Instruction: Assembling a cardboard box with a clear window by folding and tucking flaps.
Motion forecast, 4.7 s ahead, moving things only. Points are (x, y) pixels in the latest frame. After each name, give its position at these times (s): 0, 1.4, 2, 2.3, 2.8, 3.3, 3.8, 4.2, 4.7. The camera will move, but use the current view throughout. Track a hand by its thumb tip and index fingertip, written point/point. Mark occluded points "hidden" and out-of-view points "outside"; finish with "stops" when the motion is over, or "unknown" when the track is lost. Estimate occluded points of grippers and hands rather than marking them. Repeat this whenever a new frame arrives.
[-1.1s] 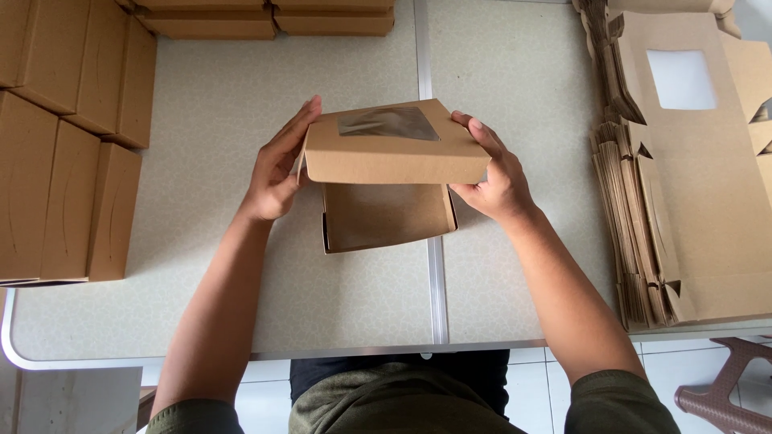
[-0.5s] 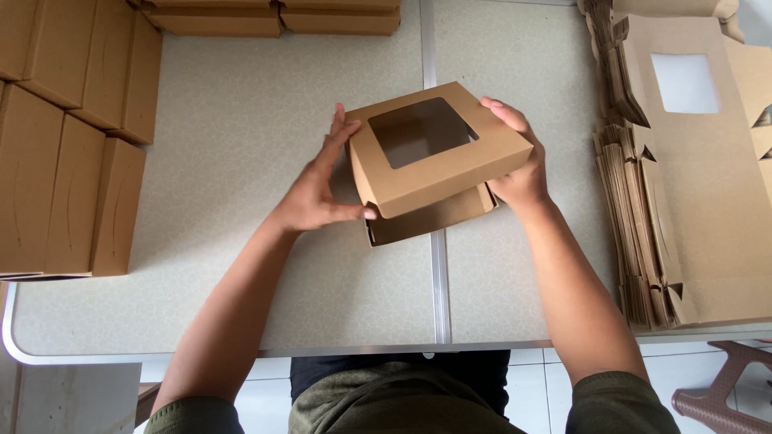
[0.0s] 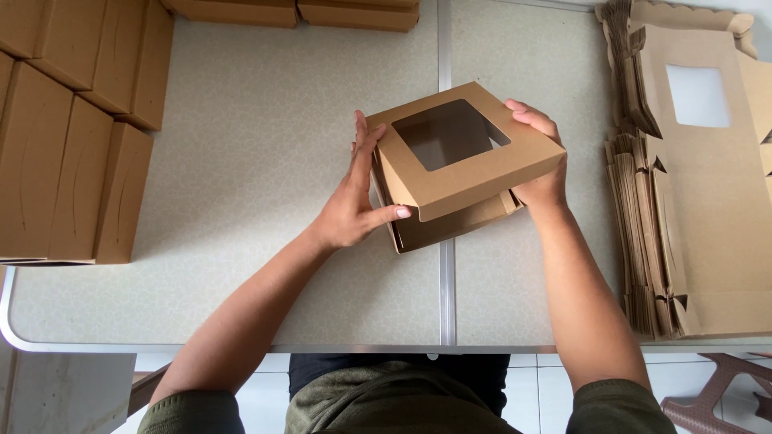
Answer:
brown cardboard box with clear window: (458, 163) (401, 131) (414, 126) (437, 126) (435, 130) (433, 122) (429, 120) (425, 120) (429, 113)
left hand: (413, 214)/(384, 127) (332, 134)/(345, 101) (340, 151)/(353, 105) (383, 194)/(367, 115) (409, 208)/(385, 123) (391, 184)/(372, 119) (382, 172)/(372, 123) (376, 172)/(369, 134) (372, 177)/(336, 92)
right hand: (486, 149)/(516, 117) (459, 186)/(459, 138) (444, 208)/(467, 119) (487, 185)/(488, 113) (502, 184)/(491, 115) (483, 180)/(490, 115) (478, 172)/(482, 130) (475, 172)/(473, 147) (468, 183)/(526, 100)

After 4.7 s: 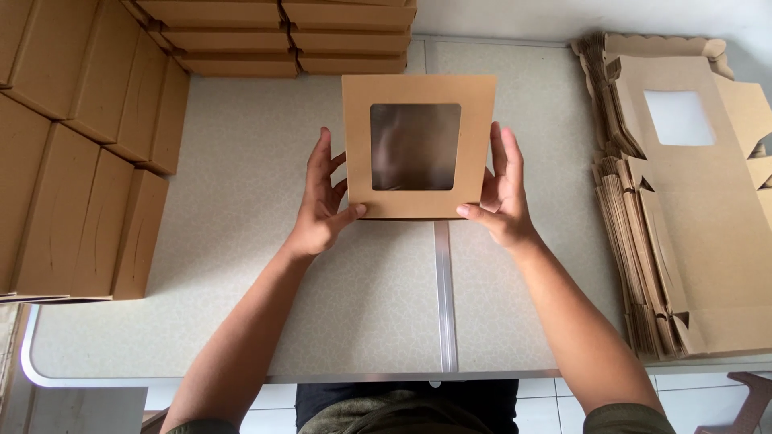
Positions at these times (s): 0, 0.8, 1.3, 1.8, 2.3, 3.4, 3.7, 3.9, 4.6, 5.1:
brown cardboard box with clear window: (416, 147) (423, 190) (425, 194) (409, 183) (378, 163) (237, 138) (220, 125) (230, 119) (224, 120) (224, 120)
left hand: (367, 208)/(330, 134) (367, 213)/(337, 155) (374, 212)/(341, 149) (358, 195)/(339, 141) (323, 173)/(288, 130) (351, 199)/(353, 173) (340, 195)/(343, 165) (336, 194)/(340, 165) (299, 161)/(275, 132) (302, 160)/(283, 135)
right hand: (458, 209)/(506, 132) (479, 219)/(518, 161) (362, 149)/(382, 135) (430, 183)/(438, 147) (430, 193)/(455, 146) (284, 167)/(288, 139) (263, 168)/(273, 136) (260, 163)/(276, 128) (287, 172)/(279, 116) (409, 210)/(405, 167)

